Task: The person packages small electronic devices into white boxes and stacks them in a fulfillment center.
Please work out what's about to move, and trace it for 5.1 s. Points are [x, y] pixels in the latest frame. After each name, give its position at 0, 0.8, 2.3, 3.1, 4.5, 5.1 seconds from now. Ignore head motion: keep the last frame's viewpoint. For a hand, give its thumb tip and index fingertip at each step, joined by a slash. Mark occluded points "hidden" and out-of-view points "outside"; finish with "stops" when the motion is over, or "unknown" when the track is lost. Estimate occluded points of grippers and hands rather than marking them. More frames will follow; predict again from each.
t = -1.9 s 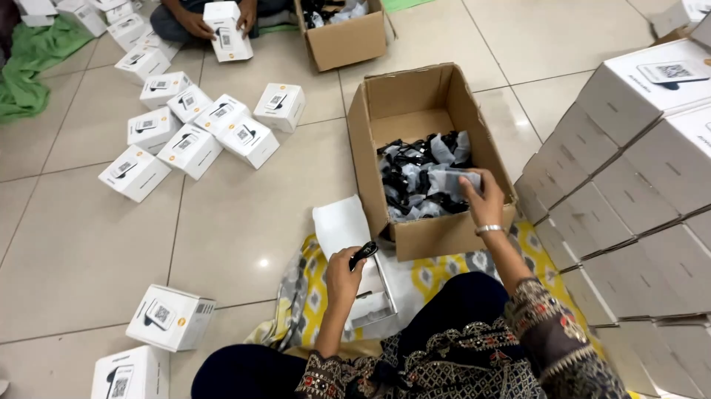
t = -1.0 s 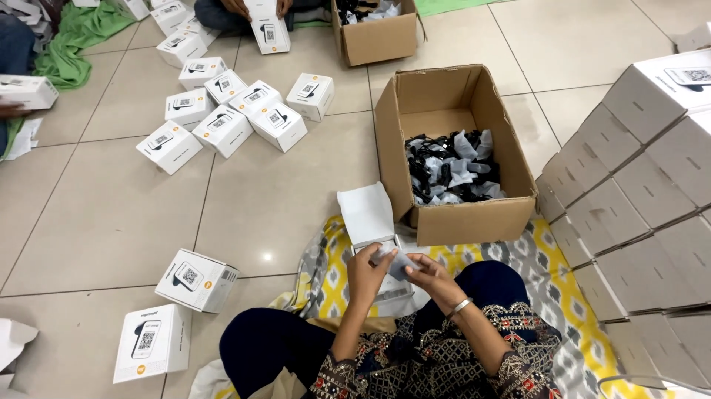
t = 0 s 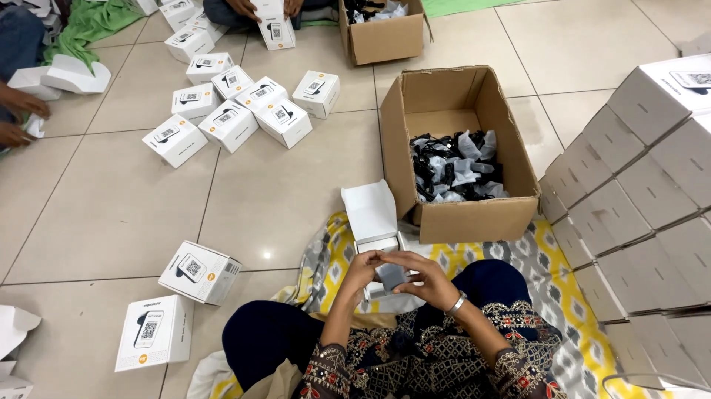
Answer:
power adapter in translucent wrap: [390, 275] [389, 261] [380, 262] [380, 264] hidden hidden
left hand: [386, 260]/[393, 257] [384, 283]/[380, 281] [371, 293]/[374, 282] [370, 285]/[374, 275] [340, 227]/[354, 224] [341, 245]/[355, 235]
right hand: [394, 291]/[382, 255] [389, 272]/[384, 249] [383, 275]/[386, 253] [382, 280]/[384, 262] [397, 274]/[388, 248] [411, 288]/[408, 278]

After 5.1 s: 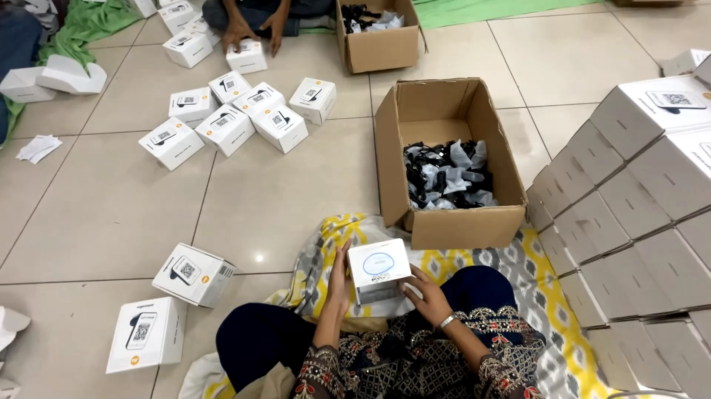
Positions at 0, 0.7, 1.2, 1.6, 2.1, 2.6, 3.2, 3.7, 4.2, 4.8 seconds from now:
white product box with QR code picture: [379, 269] [378, 285] [374, 279] [373, 263] [373, 259] [371, 255] [451, 180] outside outside outside
left hand: [335, 247]/[349, 238] [362, 279]/[345, 273] [362, 277]/[360, 280] [346, 261]/[342, 260] [347, 257]/[344, 249] [351, 266]/[340, 251] [426, 216]/[414, 182] outside outside [596, 325]/[594, 321]
right hand: [402, 290]/[399, 281] [406, 276]/[413, 265] [394, 278]/[398, 272] [408, 263]/[400, 258] [405, 255]/[397, 251] [386, 270]/[402, 234] [469, 238]/[501, 196] outside outside outside

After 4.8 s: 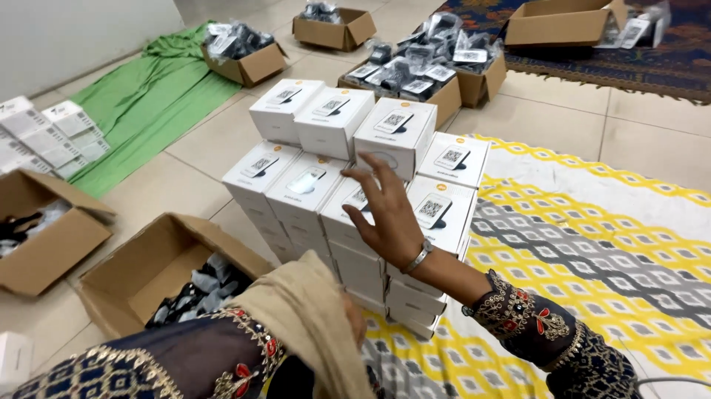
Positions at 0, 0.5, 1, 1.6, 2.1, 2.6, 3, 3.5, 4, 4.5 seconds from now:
left hand: [345, 344]/[349, 336] outside outside outside outside outside outside outside outside outside
right hand: [347, 209]/[348, 171] outside outside outside outside outside outside outside outside outside

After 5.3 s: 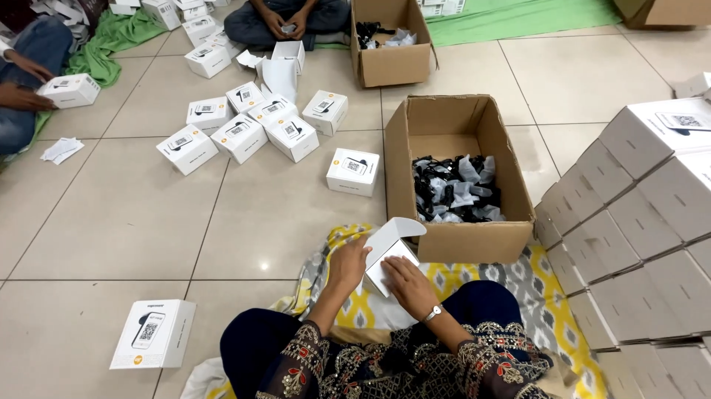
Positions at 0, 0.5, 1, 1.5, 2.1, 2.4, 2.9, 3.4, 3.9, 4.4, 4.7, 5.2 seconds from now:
white product box with QR code picture: [390, 260] [391, 262] [383, 260] [394, 282] [388, 283] [388, 281] [382, 279] [382, 280] [381, 280] [382, 283] [381, 283] [386, 287]
left hand: [370, 248]/[365, 245] [366, 246]/[364, 239] [359, 242]/[354, 238] [379, 260]/[375, 256] [375, 270]/[374, 264] [375, 260]/[373, 256] [374, 218]/[378, 216] [374, 280]/[379, 255] [378, 288]/[382, 274] [388, 288]/[384, 280] [372, 276]/[376, 263] [389, 254]/[390, 252]
right hand: [385, 283]/[383, 261] [390, 288]/[385, 266] [380, 278]/[373, 259] [392, 303]/[393, 297] [373, 309]/[383, 295] [372, 301]/[385, 288] [373, 303]/[383, 291] [375, 307]/[385, 294] [386, 324]/[387, 306] [388, 321]/[386, 311] [381, 318]/[388, 311] [404, 274]/[406, 268]

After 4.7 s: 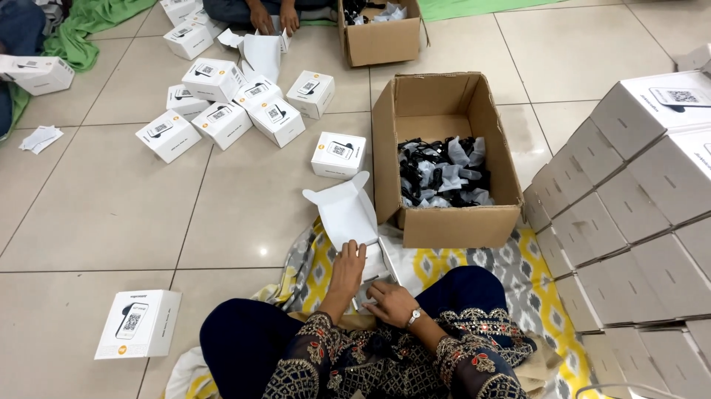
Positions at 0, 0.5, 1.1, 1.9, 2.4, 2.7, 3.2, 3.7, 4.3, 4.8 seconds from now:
coiled black cable: hidden hidden hidden hidden [387, 200] [370, 240] hidden hidden hidden hidden
power adapter in translucent wrap: hidden hidden hidden hidden [409, 181] [393, 226] [396, 256] [386, 267] [365, 258] [366, 263]
left hand: [357, 263]/[360, 250] [375, 241]/[375, 239] [415, 185]/[418, 180] [445, 180]/[444, 173] [399, 174]/[402, 177] [384, 214]/[387, 216] [375, 251]/[375, 245] [378, 258]/[380, 248] [368, 252]/[357, 245] [357, 275]/[353, 257]
right hand: [365, 306]/[372, 298] [387, 261]/[389, 255] [436, 203]/[436, 210] [431, 198]/[434, 207] [430, 192]/[427, 188] [411, 234]/[399, 225] [412, 268]/[404, 268] [383, 278]/[386, 270] [371, 273]/[360, 242] [372, 274]/[363, 255]

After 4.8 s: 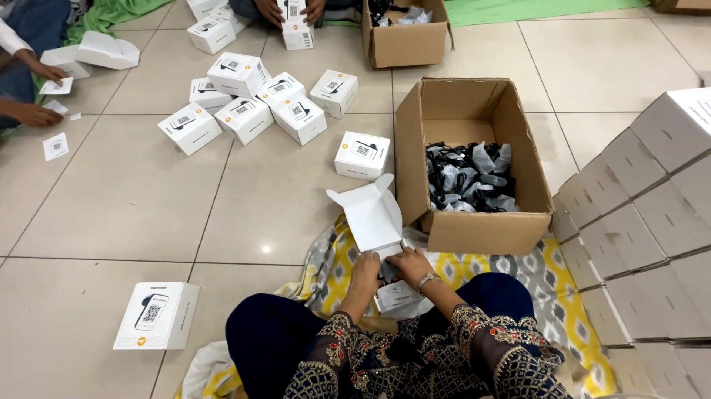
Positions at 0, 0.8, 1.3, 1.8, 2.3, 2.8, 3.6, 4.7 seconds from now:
left hand: [379, 279]/[376, 261] [382, 285]/[377, 262] [381, 281]/[378, 260] [381, 281]/[377, 261] [378, 276]/[367, 266] [382, 288]/[371, 271] [377, 276]/[370, 260] [374, 259]/[367, 249]
right hand: [395, 280]/[387, 259] [396, 278]/[391, 261] [392, 275]/[390, 262] [391, 280]/[393, 266] [391, 278]/[391, 265] [389, 267]/[389, 262] [395, 295]/[390, 242] [415, 279]/[389, 249]

